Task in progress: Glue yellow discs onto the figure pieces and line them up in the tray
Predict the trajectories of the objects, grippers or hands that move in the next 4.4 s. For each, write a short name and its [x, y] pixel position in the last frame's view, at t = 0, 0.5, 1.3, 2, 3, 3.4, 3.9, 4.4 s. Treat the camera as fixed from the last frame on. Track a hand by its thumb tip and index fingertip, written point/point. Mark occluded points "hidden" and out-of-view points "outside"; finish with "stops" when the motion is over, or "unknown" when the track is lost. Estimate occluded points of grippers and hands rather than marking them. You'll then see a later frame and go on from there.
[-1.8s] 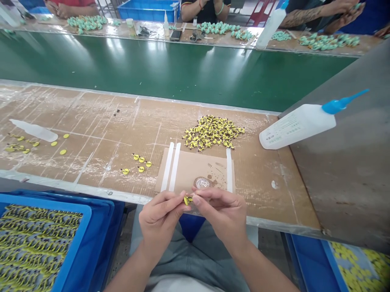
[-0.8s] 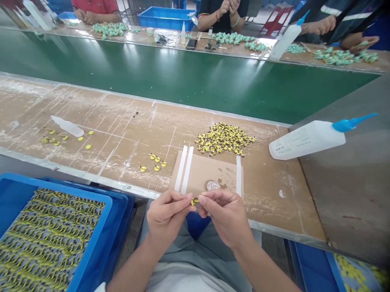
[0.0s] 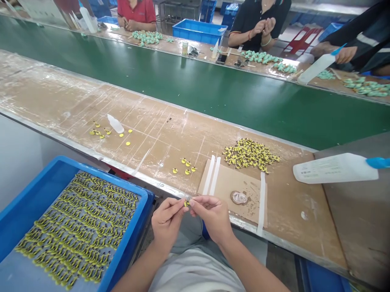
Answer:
yellow-black figure with disc base: [187, 204] [189, 200] [192, 173] stops
yellow disc: hidden hidden [168, 201] [175, 196] [238, 229] [266, 247] [238, 219] [226, 206]
left hand: [186, 209]/[187, 200] [188, 205]/[190, 196] [165, 188]/[168, 181] [177, 198]/[176, 187] [241, 235]/[240, 224] [260, 250]/[261, 237] [241, 223]/[233, 210] [230, 213]/[221, 199]
right hand: [190, 201]/[191, 201] [192, 197]/[193, 196] [195, 177]/[193, 176] [197, 188]/[196, 180] [242, 235]/[245, 232] [278, 255]/[283, 257] [287, 196]/[289, 191] [265, 168]/[262, 165]

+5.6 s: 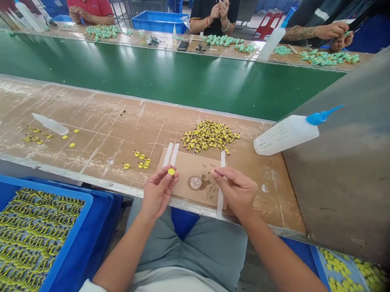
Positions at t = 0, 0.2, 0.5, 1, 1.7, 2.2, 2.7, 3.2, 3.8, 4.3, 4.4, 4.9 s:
yellow disc: [171, 171] [171, 169] [172, 171] [172, 171] [172, 171] [180, 184] [184, 190] stops
yellow-black figure piece: [210, 172] [202, 179] [197, 180] [200, 179] [198, 181] [202, 184] [190, 189] [188, 188] stops
left hand: [171, 175]/[169, 167] [172, 173]/[170, 165] [172, 173]/[171, 166] [171, 173]/[171, 165] [171, 174]/[170, 166] [178, 185]/[180, 178] [185, 191]/[185, 183] [184, 191]/[185, 183] [185, 190]/[186, 182] [185, 191]/[185, 183] [185, 191]/[185, 184] [184, 195]/[183, 185]
right hand: [215, 174]/[215, 170] [206, 184]/[205, 180] [203, 183]/[201, 180] [205, 183]/[203, 179] [204, 185]/[201, 179] [207, 186]/[210, 183] [195, 193]/[196, 188] [194, 192]/[194, 188] [193, 193]/[193, 189] stops

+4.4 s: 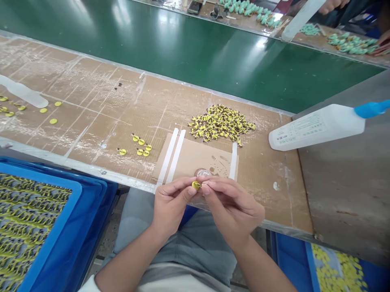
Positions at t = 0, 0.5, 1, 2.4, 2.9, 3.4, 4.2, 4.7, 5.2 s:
yellow disc: [195, 186] [194, 186] [194, 187] [211, 195] [209, 206] [204, 206] [189, 195] [154, 192] [145, 186]
yellow-black figure piece: [199, 186] [197, 186] [198, 189] [217, 200] [218, 214] [213, 212] [192, 197] [152, 193] [142, 185]
left hand: [195, 188]/[197, 178] [193, 191]/[193, 179] [195, 193]/[195, 182] [218, 216]/[220, 195] [213, 227]/[228, 217] [206, 224]/[227, 224] [184, 212]/[193, 205] [139, 207]/[133, 199] [129, 197]/[122, 186]
right hand: [204, 190]/[209, 188] [202, 190]/[205, 186] [204, 192]/[210, 187] [228, 204]/[236, 206] [236, 221]/[237, 216] [230, 227]/[231, 214] [198, 202]/[201, 197] [147, 196]/[158, 191] [137, 184]/[147, 181]

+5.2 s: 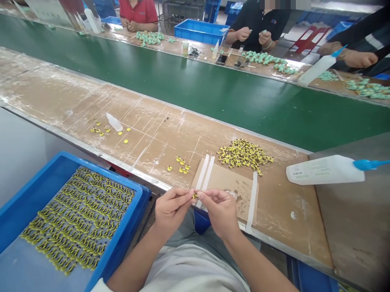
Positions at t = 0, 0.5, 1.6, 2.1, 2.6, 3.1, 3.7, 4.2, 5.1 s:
yellow-black figure with disc base: [185, 172] [185, 172] [185, 172] [185, 172] [185, 172] [185, 172] [170, 187] [153, 203] [78, 290]
yellow disc: [194, 196] [144, 203] [71, 284] [70, 280] [71, 277] [71, 277] [71, 277] [71, 277] hidden
yellow-black figure piece: [196, 195] [150, 201] [74, 278] [74, 274] [73, 272] [73, 272] [73, 272] [73, 272] hidden
small bunch of yellow figures with discs: [183, 169] [183, 169] [183, 169] [183, 169] [183, 169] [183, 169] [181, 170] [153, 197] [78, 288]
left hand: [191, 202]/[197, 194] [144, 209]/[143, 203] [68, 284]/[71, 283] [66, 283]/[69, 281] [60, 289]/[60, 286] [74, 277]/[72, 282] [65, 283]/[68, 284] outside outside
right hand: [199, 195]/[201, 194] [181, 187]/[182, 179] unknown

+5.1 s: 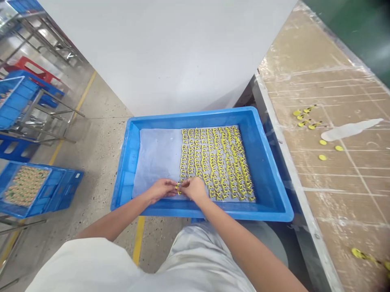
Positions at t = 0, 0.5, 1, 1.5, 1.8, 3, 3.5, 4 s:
left hand: [180, 188]/[178, 187] [180, 187]/[178, 189] [179, 182]/[178, 183] [182, 196]/[177, 194] [184, 196]/[178, 198] [183, 196]/[179, 199] [180, 187]/[178, 189] [181, 186]/[180, 187]
right hand: [178, 189]/[180, 188] [186, 195]/[184, 194] [182, 192]/[181, 190] [189, 194]/[185, 190] [195, 194]/[191, 188] [189, 193]/[186, 190] [184, 190]/[184, 190] [191, 188]/[188, 188]

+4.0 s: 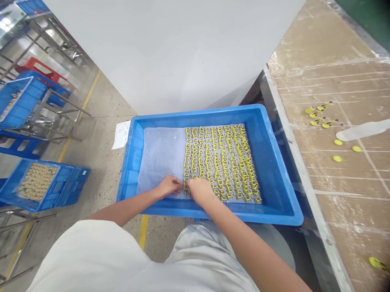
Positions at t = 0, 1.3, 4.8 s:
small bunch of yellow figures with discs: hidden outside [340, 240]
left hand: [184, 185]/[183, 187] [246, 202]/[241, 196] [217, 186]/[216, 185]
right hand: [194, 187]/[191, 188] outside [362, 254]/[352, 238]

